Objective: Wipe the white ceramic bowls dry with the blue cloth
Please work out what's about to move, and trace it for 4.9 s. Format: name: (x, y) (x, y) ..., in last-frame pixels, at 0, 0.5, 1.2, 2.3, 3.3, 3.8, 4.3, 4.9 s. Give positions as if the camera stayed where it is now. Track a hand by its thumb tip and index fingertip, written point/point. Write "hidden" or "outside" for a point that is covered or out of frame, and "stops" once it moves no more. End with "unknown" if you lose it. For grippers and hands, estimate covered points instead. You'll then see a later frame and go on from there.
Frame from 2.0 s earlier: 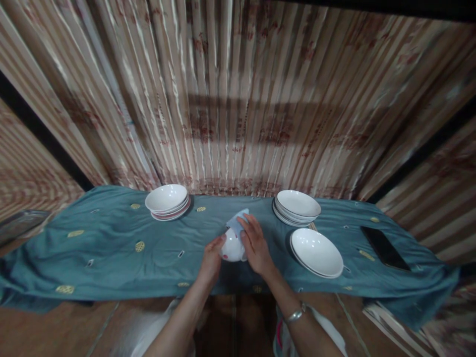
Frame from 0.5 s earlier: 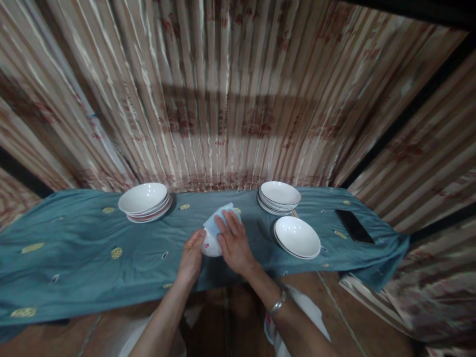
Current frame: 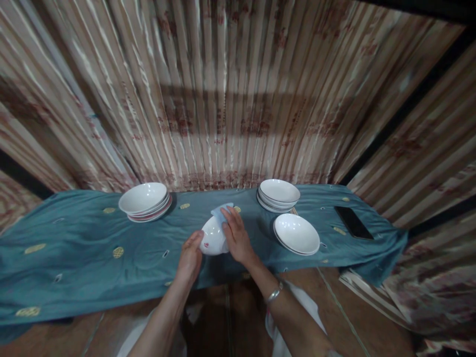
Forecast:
blue cloth: (222, 215) (235, 223) (226, 214) (222, 233) (220, 219) (217, 233) (216, 229) (214, 222)
white bowl with pink rim: (216, 235) (217, 233) (220, 236) (204, 228) (207, 231) (198, 228) (204, 227) (210, 242)
left hand: (207, 231)/(207, 232) (202, 231)/(203, 232) (214, 233)/(215, 230) (190, 225)/(196, 221) (198, 230)/(201, 229) (182, 228)/(188, 220) (184, 227)/(192, 221) (205, 238)/(205, 238)
right hand: (225, 225)/(221, 210) (236, 220)/(232, 212) (229, 225)/(223, 210) (213, 245)/(225, 225) (220, 226)/(218, 212) (212, 236)/(218, 226) unknown

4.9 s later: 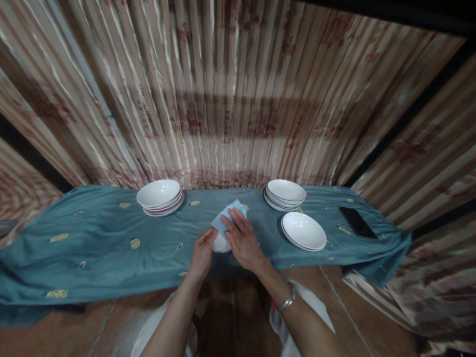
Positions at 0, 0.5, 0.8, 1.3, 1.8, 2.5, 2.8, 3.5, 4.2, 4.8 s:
blue cloth: (228, 216) (246, 224) (226, 250) (231, 237) (237, 223) (242, 226) (230, 227) (249, 236) (249, 234) (240, 219)
white bowl with pink rim: (224, 234) (228, 223) (220, 220) (216, 219) (230, 222) (230, 222) (229, 219) (240, 224) (237, 225) (239, 233)
left hand: (219, 231)/(219, 231) (214, 222)/(218, 221) (211, 220)/(215, 219) (208, 219)/(212, 218) (218, 221)/(224, 215) (218, 219)/(224, 216) (217, 220)/(220, 220) (235, 228)/(235, 233) (232, 228)/(232, 236) (234, 230)/(234, 232)
right hand: (227, 234)/(221, 218) (248, 217)/(238, 215) (226, 233)/(225, 241) (236, 230)/(230, 231) (238, 239)/(237, 219) (244, 236)/(241, 217) (238, 243)/(228, 227) (250, 224)/(241, 224) (247, 225)/(240, 226) (241, 232)/(236, 215)

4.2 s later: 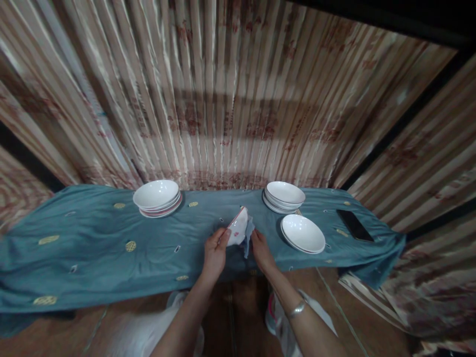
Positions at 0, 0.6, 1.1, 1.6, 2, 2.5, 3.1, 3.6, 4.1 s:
blue cloth: (248, 236) (241, 221) (259, 228) (251, 235) (244, 242) (256, 246) (301, 219) (348, 227) (333, 238)
white bowl with pink rim: (237, 227) (240, 235) (243, 225) (238, 222) (233, 221) (240, 225) (281, 215) (322, 220) (310, 228)
left hand: (232, 231)/(233, 238) (234, 233)/(234, 234) (229, 225)/(229, 225) (232, 225)/(234, 230) (230, 226)/(233, 232) (250, 242)/(251, 244) (277, 243)/(277, 218) (315, 242)/(295, 211) (306, 245)/(286, 220)
right hand: (247, 227)/(240, 228) (241, 234)/(237, 217) (258, 219)/(246, 217) unknown

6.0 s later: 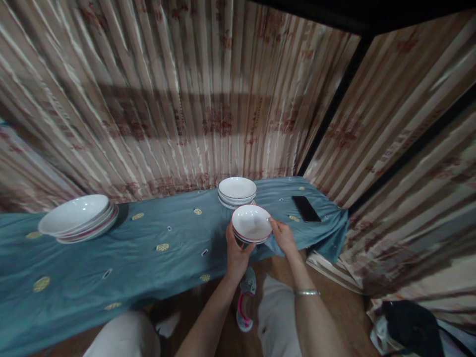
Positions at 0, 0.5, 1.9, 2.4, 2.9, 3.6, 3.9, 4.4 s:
blue cloth: (274, 243) (280, 236) (106, 238) (99, 239) (181, 279) (176, 241) (179, 241) (173, 246)
small white bowl with red pattern: (74, 215) (74, 215) (72, 219) (55, 210) (160, 235) (173, 242) (175, 243) (178, 242)
left hand: (256, 242)/(234, 222) (253, 245)/(230, 223) (68, 229)/(54, 225) (50, 223)/(32, 211) (147, 248)/(140, 235) (160, 249)/(160, 233) (159, 242)/(164, 231) (159, 237)/(166, 229)
right hand: (271, 218)/(266, 226) (284, 216)/(284, 217) (88, 220)/(98, 212) (84, 218)/(95, 202) (174, 251)/(185, 235) (182, 239)/(179, 228) (182, 247)/(177, 238) (168, 251)/(163, 250)

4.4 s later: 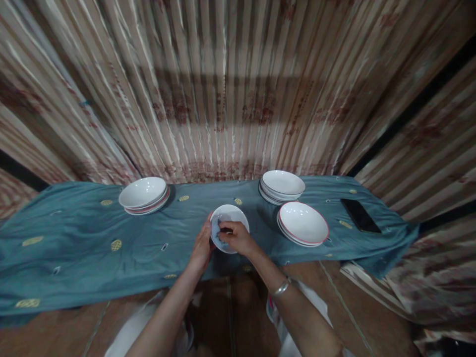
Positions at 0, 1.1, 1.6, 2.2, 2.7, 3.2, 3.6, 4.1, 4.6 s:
blue cloth: (222, 231) (223, 236) (229, 219) (230, 248) (221, 218) (238, 215) (241, 232) (223, 231) (234, 231)
right hand: (218, 235)/(213, 233) (227, 241)/(220, 242) (234, 224)/(227, 214) (227, 250)/(233, 254) (222, 225)/(218, 213) (242, 214)/(242, 210) (250, 236)/(244, 237) (225, 239)/(217, 221) (238, 236)/(232, 233)

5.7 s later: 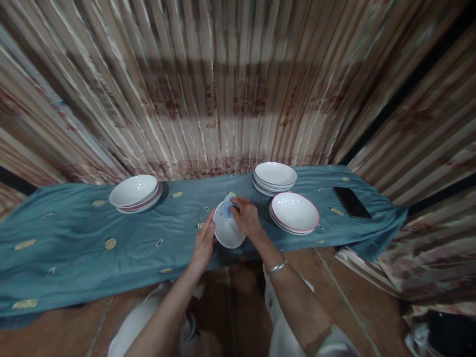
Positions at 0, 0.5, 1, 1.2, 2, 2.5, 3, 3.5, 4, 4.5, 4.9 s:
blue cloth: (227, 206) (231, 227) (224, 241) (233, 245) (245, 213) (246, 207) (204, 222) (210, 208) (213, 210) (201, 220) (195, 226)
small white bowl with red pattern: (230, 224) (230, 223) (228, 222) (227, 223) (218, 221) (211, 218) (211, 216) (204, 224) (197, 222) (191, 223) (193, 223)
left hand: (215, 220)/(214, 211) (214, 219)/(214, 211) (209, 219)/(211, 210) (207, 218)/(208, 211) (214, 235)/(211, 221) (219, 230)/(224, 229) (201, 220)/(202, 217) (193, 221)/(201, 220) (180, 219)/(188, 211) stops
right hand: (231, 207)/(228, 203) (234, 232)/(230, 235) (222, 244)/(216, 239) (234, 246)/(225, 243) (247, 211)/(243, 210) (250, 205)/(246, 203) (206, 236)/(200, 218) (213, 209)/(211, 194) (215, 208)/(210, 207) (201, 231)/(210, 215) (201, 230)/(201, 213)

